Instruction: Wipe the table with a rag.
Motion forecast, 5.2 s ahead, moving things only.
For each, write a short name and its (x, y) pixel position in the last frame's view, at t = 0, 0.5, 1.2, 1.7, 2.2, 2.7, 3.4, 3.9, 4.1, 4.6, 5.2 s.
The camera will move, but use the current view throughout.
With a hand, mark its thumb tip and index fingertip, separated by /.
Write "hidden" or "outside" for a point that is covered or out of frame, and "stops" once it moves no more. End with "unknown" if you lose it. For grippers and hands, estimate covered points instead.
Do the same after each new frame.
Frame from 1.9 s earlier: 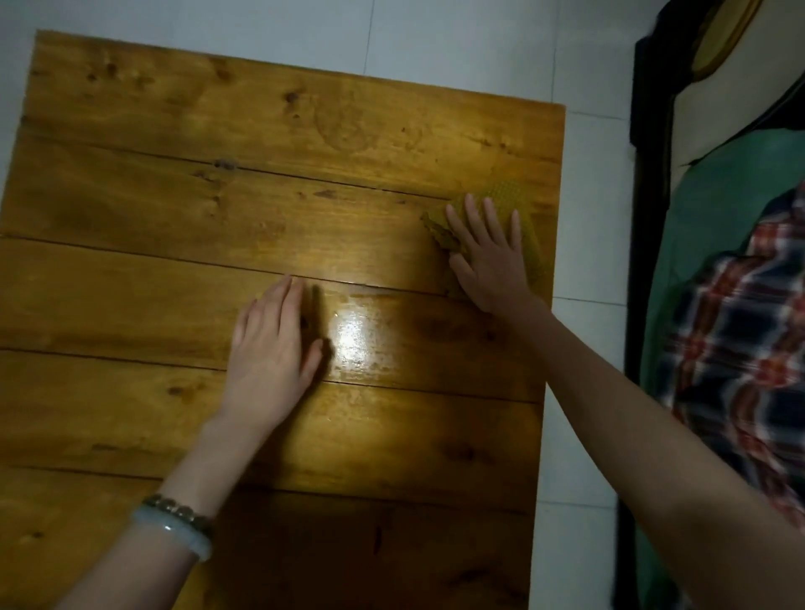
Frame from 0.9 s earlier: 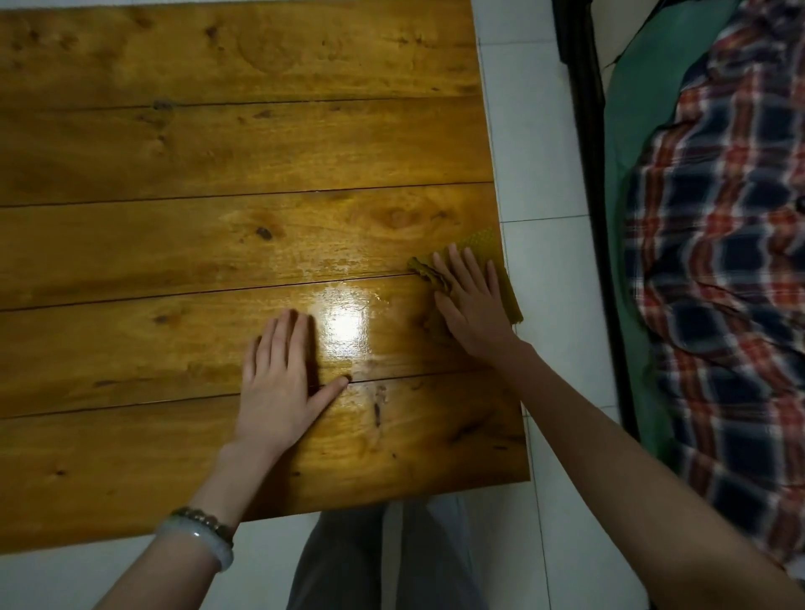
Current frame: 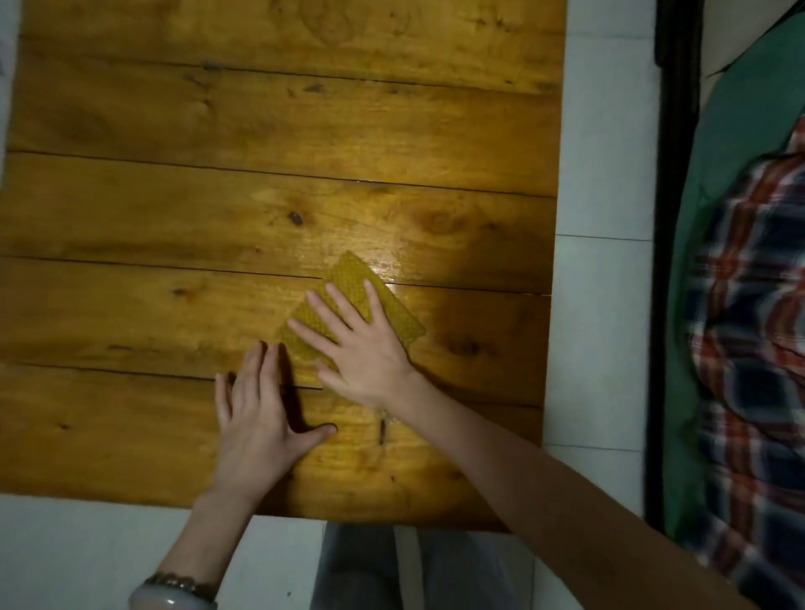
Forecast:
yellow-green rag: (351, 319) (399, 274) (390, 249) (450, 347) (343, 344) (365, 231) (402, 236) (428, 343) (390, 278) (425, 398) (379, 393)
left hand: (337, 435)/(272, 348) (338, 440)/(270, 349) (325, 447)/(266, 354) (324, 447)/(254, 362) (325, 445)/(253, 360) (324, 446)/(254, 359) (325, 446)/(252, 360) (297, 466)/(232, 379) (284, 458)/(228, 384) (296, 473)/(240, 399) (295, 473)/(236, 393)
right hand: (316, 362)/(298, 317) (353, 288)/(354, 241) (351, 272)/(347, 230) (430, 386)/(394, 346) (318, 387)/(292, 348) (321, 252)/(317, 212) (359, 251)/(355, 207) (407, 380)/(374, 341) (349, 299)/(347, 259) (401, 433)/(366, 393) (365, 434)/(328, 401)

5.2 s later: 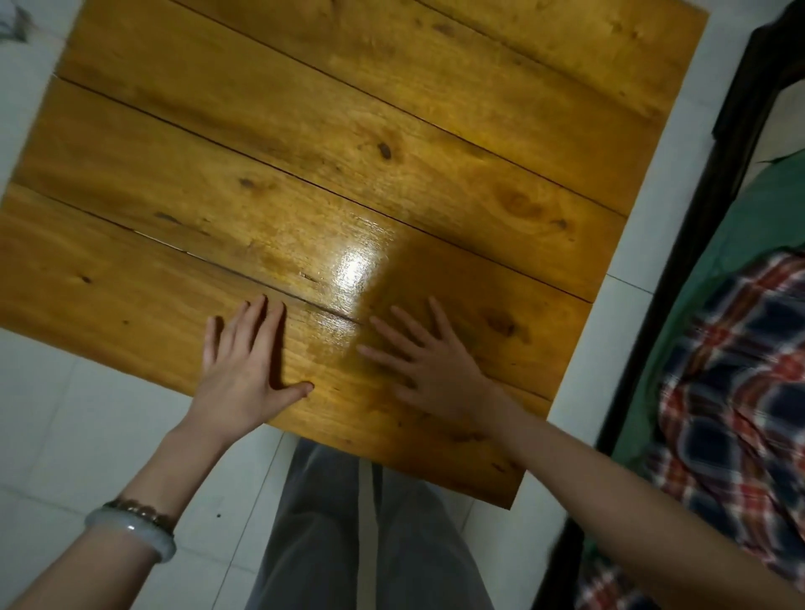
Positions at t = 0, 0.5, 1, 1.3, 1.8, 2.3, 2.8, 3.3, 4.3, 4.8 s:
yellow-green rag: (413, 343) (367, 296) (444, 202) (357, 297) (383, 199) (458, 310) (427, 326) (432, 324) (548, 148) (630, 50)
left hand: (312, 393)/(277, 301) (319, 363)/(272, 279) (325, 367)/(273, 279) (304, 369)/(260, 281) (291, 343)/(252, 281) (289, 344)/(263, 294) (346, 334)/(337, 299) (397, 304)/(378, 301) (507, 125)/(513, 112) (596, 17)/(594, 2)
right hand: (388, 377)/(363, 336) (340, 328)/(326, 284) (396, 197)/(411, 156) (326, 333)/(311, 291) (334, 207)/(344, 166) (414, 327)/(413, 283) (411, 310)/(429, 285) (479, 319)/(492, 310) (603, 149)/(608, 141) (690, 48)/(689, 44)

